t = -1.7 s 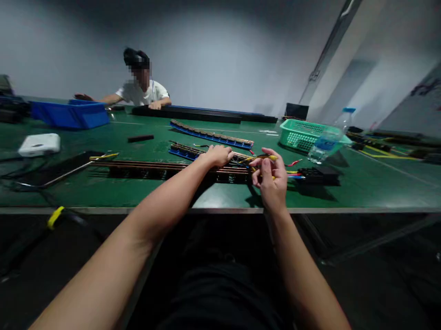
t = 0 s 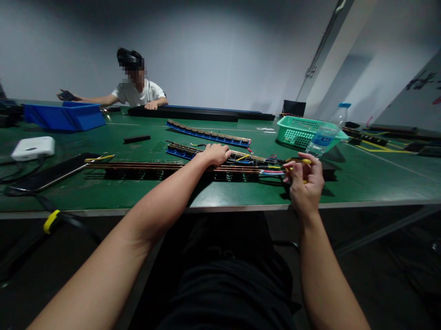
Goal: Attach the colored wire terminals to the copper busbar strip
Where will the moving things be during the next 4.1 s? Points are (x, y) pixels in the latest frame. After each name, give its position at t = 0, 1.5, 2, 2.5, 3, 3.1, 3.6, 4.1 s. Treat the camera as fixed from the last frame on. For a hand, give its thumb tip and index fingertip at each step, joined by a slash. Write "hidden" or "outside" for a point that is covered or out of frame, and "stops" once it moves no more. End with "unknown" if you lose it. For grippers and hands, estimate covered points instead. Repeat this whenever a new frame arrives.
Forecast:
yellow-handled pliers: (295, 167) (310, 187) (277, 190) (277, 188) (285, 184) (284, 185) (271, 185) (255, 168)
black module with colored wires: (326, 171) (326, 171) (316, 169) (319, 171) (316, 177) (316, 174) stops
right hand: (295, 163)/(297, 155) (321, 192)/(328, 171) (267, 192)/(262, 178) (266, 198)/(271, 181) (294, 161)/(290, 180) (286, 167)/(283, 175) (282, 187)/(262, 165) (269, 158)/(248, 152)

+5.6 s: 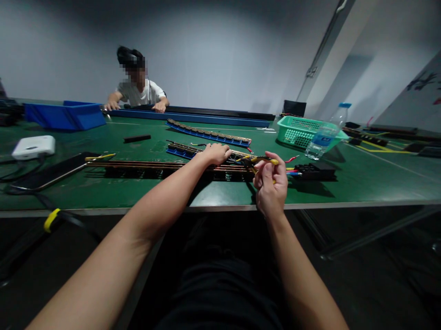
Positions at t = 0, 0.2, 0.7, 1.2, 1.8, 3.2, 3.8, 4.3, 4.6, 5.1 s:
yellow-handled pliers: (260, 165) (258, 164) (245, 172) (291, 167) (292, 165) (307, 183) (264, 184) (282, 183) (287, 183) (270, 193)
black module with colored wires: (315, 172) (315, 172) (315, 172) (315, 172) (315, 172) (315, 172) (323, 162) (321, 169) (319, 175) (317, 173)
right hand: (267, 162)/(266, 154) (258, 162)/(258, 154) (235, 176)/(237, 170) (279, 168)/(303, 150) (281, 163)/(283, 152) (293, 188)/(312, 165) (259, 198)/(244, 182) (280, 170)/(285, 173) (300, 156)/(292, 176) (258, 200)/(259, 185)

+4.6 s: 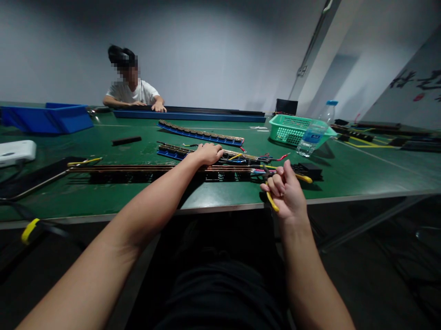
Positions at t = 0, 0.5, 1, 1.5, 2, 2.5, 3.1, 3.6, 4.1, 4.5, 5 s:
yellow-handled pliers: (278, 182) (260, 193) (252, 168) (231, 172) (257, 170) (244, 165) (243, 168) (284, 167) (294, 166) (269, 169) (292, 166)
right hand: (289, 155)/(282, 174) (247, 200)/(249, 184) (275, 151)/(251, 156) (225, 179)/(219, 176) (254, 174)/(260, 161) (244, 163)/(240, 153) (233, 170)/(233, 159) (284, 167)/(291, 154) (301, 162)/(300, 153) (261, 171)/(259, 166) (283, 162)/(290, 156)

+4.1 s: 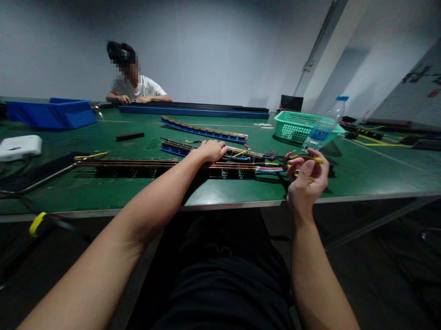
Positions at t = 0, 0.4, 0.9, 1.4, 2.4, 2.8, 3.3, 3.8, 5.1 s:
yellow-handled pliers: (301, 163) (275, 167) (300, 164) (317, 183) (265, 184) (275, 186) (266, 188) (252, 172) (267, 163)
black module with colored wires: (329, 171) (329, 171) (329, 171) (329, 171) (319, 166) stops
right hand: (309, 159)/(308, 150) (266, 169)/(264, 163) (290, 159)/(298, 153) (307, 184)/(325, 165) (249, 194)/(257, 178) (275, 170)/(280, 181) (247, 190)/(253, 179) (258, 162)/(241, 158) (271, 163)/(276, 151)

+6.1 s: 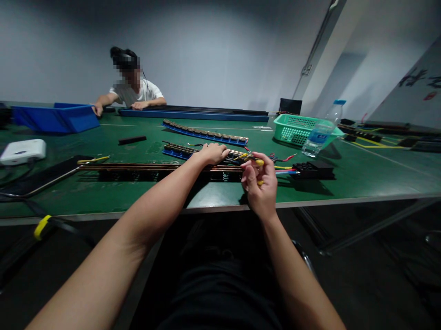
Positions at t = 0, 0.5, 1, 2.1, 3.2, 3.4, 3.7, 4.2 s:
yellow-handled pliers: (254, 165) (310, 159) (296, 157) (326, 183) (269, 179) (267, 176) (266, 184) (291, 185)
black module with colored wires: (314, 171) (314, 171) (314, 171) (314, 171) (316, 168) (317, 160) (314, 169) (316, 179)
right hand: (247, 168)/(251, 155) (312, 156)/(322, 142) (294, 155)/(297, 142) (359, 198)/(343, 171) (257, 189)/(252, 173) (260, 193)/(248, 175) (252, 192)/(259, 181) (300, 164)/(297, 178)

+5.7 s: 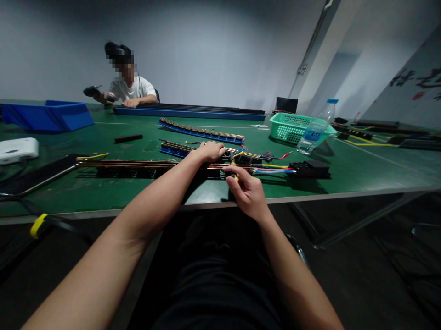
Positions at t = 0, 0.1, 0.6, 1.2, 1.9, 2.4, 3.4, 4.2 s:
yellow-handled pliers: (234, 171) (242, 165) (265, 163) (234, 173) (290, 160) (300, 164) (278, 169) (300, 166)
right hand: (226, 179)/(221, 171) (247, 168)/(240, 162) (270, 166)/(270, 147) (222, 179)/(221, 174) (290, 160)/(299, 146) (304, 163)/(314, 154) (267, 170)/(266, 167) (312, 156)/(308, 157)

